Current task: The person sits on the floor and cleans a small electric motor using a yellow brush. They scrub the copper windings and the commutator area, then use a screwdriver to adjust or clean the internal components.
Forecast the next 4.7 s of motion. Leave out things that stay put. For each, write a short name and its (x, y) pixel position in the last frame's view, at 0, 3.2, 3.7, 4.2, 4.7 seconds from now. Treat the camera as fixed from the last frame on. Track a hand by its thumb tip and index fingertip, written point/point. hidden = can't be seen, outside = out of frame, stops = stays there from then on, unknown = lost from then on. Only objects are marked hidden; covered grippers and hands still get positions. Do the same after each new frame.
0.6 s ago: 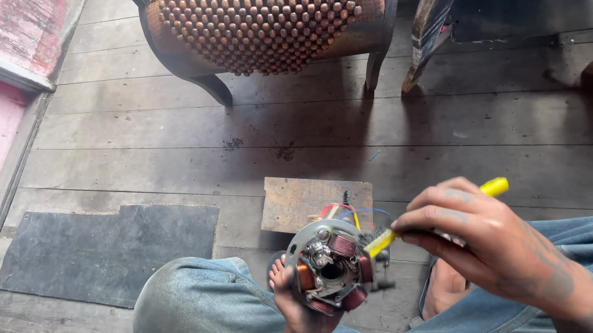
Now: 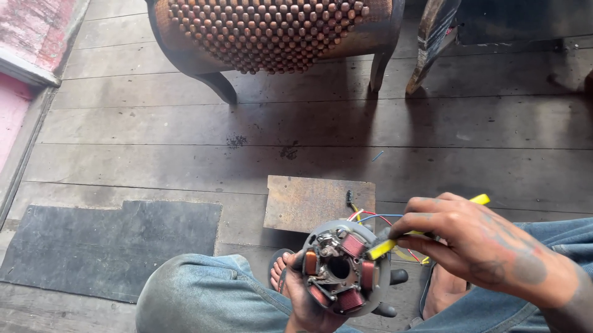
round motor stator with copper coils: (341, 268) (299, 252) (310, 246) (313, 238) (312, 235)
long yellow-handled brush: (428, 228) (406, 293) (400, 225) (394, 253) (360, 267)
left hand: (285, 255)/(340, 237) (286, 258)/(290, 220) (272, 249)/(312, 215) (282, 245)/(296, 239) (285, 237)/(304, 210)
right hand: (397, 248)/(388, 246) (363, 264)/(360, 270) (364, 247)/(356, 237) (363, 248)/(369, 249) (344, 262)/(347, 254)

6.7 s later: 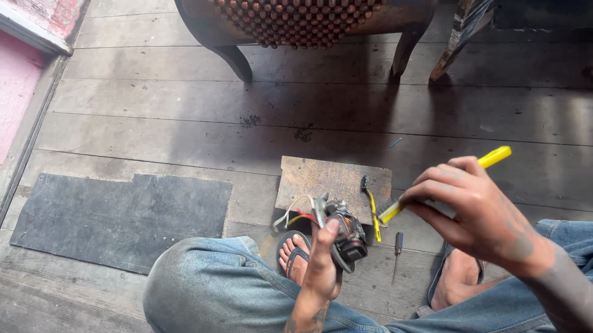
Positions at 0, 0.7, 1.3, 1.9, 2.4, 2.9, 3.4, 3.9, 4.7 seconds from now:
round motor stator with copper coils: (340, 231) (360, 235) (367, 240) (362, 244) (357, 246) (361, 249) (362, 249) (358, 249) (357, 256)
long yellow-handled brush: (445, 184) (451, 222) (460, 255) (464, 247) (472, 199) (472, 181) (484, 189) (446, 245) (482, 212)
left hand: (333, 220)/(339, 213) (373, 265)/(351, 195) (381, 279)/(354, 198) (366, 283)/(339, 200) (346, 271)/(350, 195) (326, 243)/(365, 225) (318, 240)/(380, 225) (313, 238)/(355, 224) (317, 259)/(313, 248)
right hand: (401, 210)/(398, 210) (413, 236)/(405, 228) (414, 261)/(407, 254) (423, 256)/(415, 249) (423, 227)/(418, 215) (421, 217)/(414, 211) (425, 223)/(423, 218) (417, 260)/(411, 251) (435, 224)/(435, 215)

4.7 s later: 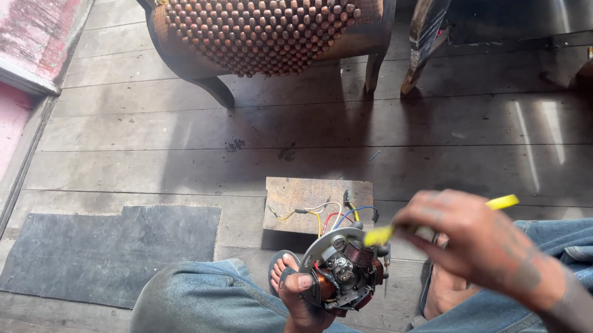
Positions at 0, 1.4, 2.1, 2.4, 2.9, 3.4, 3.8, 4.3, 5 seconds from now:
round motor stator with copper coils: (341, 271) (367, 295) (357, 289) (352, 284) (338, 274) (325, 268) (319, 256) (308, 250) (306, 247)
long yellow-handled brush: (440, 219) (407, 228) (405, 233) (399, 224) (402, 218) (396, 258) (395, 258) (386, 273) (394, 248)
left hand: (301, 278)/(298, 267) (333, 264)/(363, 273) (327, 265)/(360, 271) (329, 275)/(368, 264) (298, 278)/(318, 264) (277, 255)/(319, 236) (276, 244)/(328, 216) (264, 254)/(299, 220) (264, 240)/(305, 214)
right hand: (399, 234)/(400, 225) (387, 250)/(369, 252) (392, 251)/(376, 253) (393, 234)/(375, 241) (386, 233)/(374, 227) (380, 258)/(365, 247) (374, 265)/(367, 256) (369, 269)/(364, 261) (367, 266)/(353, 259)

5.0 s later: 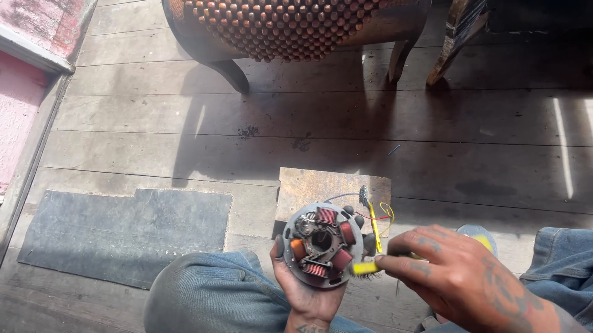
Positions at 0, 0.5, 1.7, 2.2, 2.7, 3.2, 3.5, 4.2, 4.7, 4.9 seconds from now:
round motor stator with copper coils: (322, 245) (331, 248) (343, 257) (342, 258) (361, 269) (348, 263) (361, 266) (353, 269) stops
long yellow-handled brush: (422, 256) (437, 216) (440, 270) (444, 260) (448, 278) (446, 261) (446, 285) (428, 280) (436, 267) (449, 273)
left hand: (279, 236)/(323, 211) (290, 236)/(327, 214) (325, 276)/(340, 215) (317, 272)/(320, 249) (344, 280)/(366, 228) (326, 271)/(345, 229) (345, 279)/(359, 226) (342, 297)/(347, 223) (331, 276)/(348, 229) (334, 264)/(356, 229)
right hand: (391, 273)/(375, 264) (398, 246)/(383, 249) (411, 271)/(395, 272) (406, 267)/(394, 265) (400, 278)/(376, 274) (445, 293)/(406, 264) (425, 281)/(410, 282) (386, 277)/(383, 273) (401, 277)/(380, 270) (408, 281)/(396, 278)

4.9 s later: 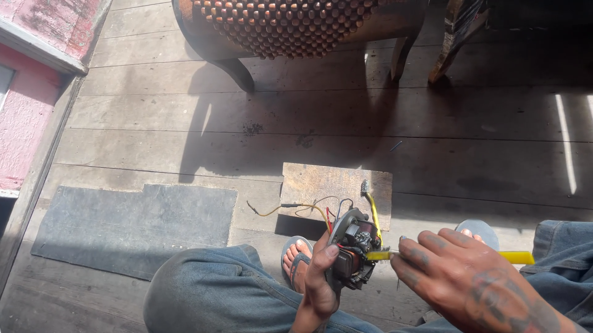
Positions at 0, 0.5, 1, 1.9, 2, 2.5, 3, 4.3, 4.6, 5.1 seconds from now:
round motor stator with copper coils: (352, 250) (358, 250) (355, 250) (349, 251) (351, 252) (343, 250) (343, 246) (342, 242) (336, 242) (347, 249)
long yellow-handled brush: (445, 256) (448, 257) (447, 255) (464, 234) (448, 242) (462, 236) (445, 237) (440, 257) (474, 240) (433, 250)
left hand: (334, 248)/(356, 217) (342, 258)/(359, 213) (332, 252)/(357, 216) (313, 225)/(360, 219) (317, 229)/(352, 221) (306, 237)/(308, 243) (312, 232)/(328, 226) (326, 252)/(322, 210) (300, 236)/(318, 222) (311, 236)/(331, 229)
right hand: (405, 264)/(394, 262) (420, 261)/(396, 261) (414, 266)/(395, 265) (436, 249)/(421, 231) (424, 260)/(406, 250) (433, 260)/(406, 236) (427, 247)/(398, 242) (419, 264)/(386, 247) (447, 251)/(422, 244) (414, 263)/(387, 249)

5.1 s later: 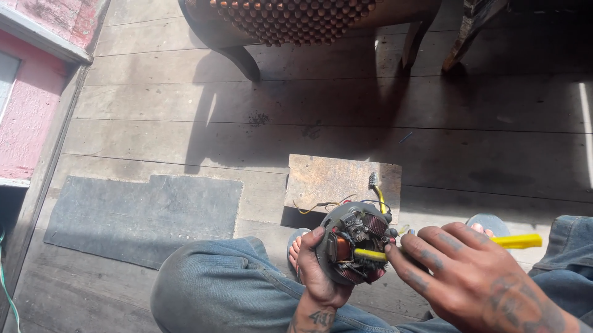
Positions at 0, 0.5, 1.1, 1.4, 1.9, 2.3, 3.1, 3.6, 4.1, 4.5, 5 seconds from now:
long yellow-handled brush: (447, 248) (480, 237) (421, 266) (422, 264) (416, 261) (426, 265) (425, 268) (423, 271) (421, 274) (419, 272) (418, 268)
left hand: (317, 229)/(338, 222) (311, 229)/(312, 241) (319, 226)/(342, 222) (324, 226)/(348, 216) (327, 227)/(351, 220) (320, 229)/(343, 223) (317, 229)/(318, 240) (317, 228)/(324, 235) (316, 228)/(321, 238) (317, 229)/(321, 235) (319, 227)/(343, 223)
right hand: (425, 260)/(398, 245) (443, 246)/(423, 237) (377, 273)/(363, 255) (381, 269)/(362, 260) (385, 273)/(368, 262) (404, 268)/(377, 260) (404, 275)/(373, 262) (404, 284)/(370, 262) (404, 286)/(374, 272) (397, 286)/(375, 274) (376, 287)/(373, 265)

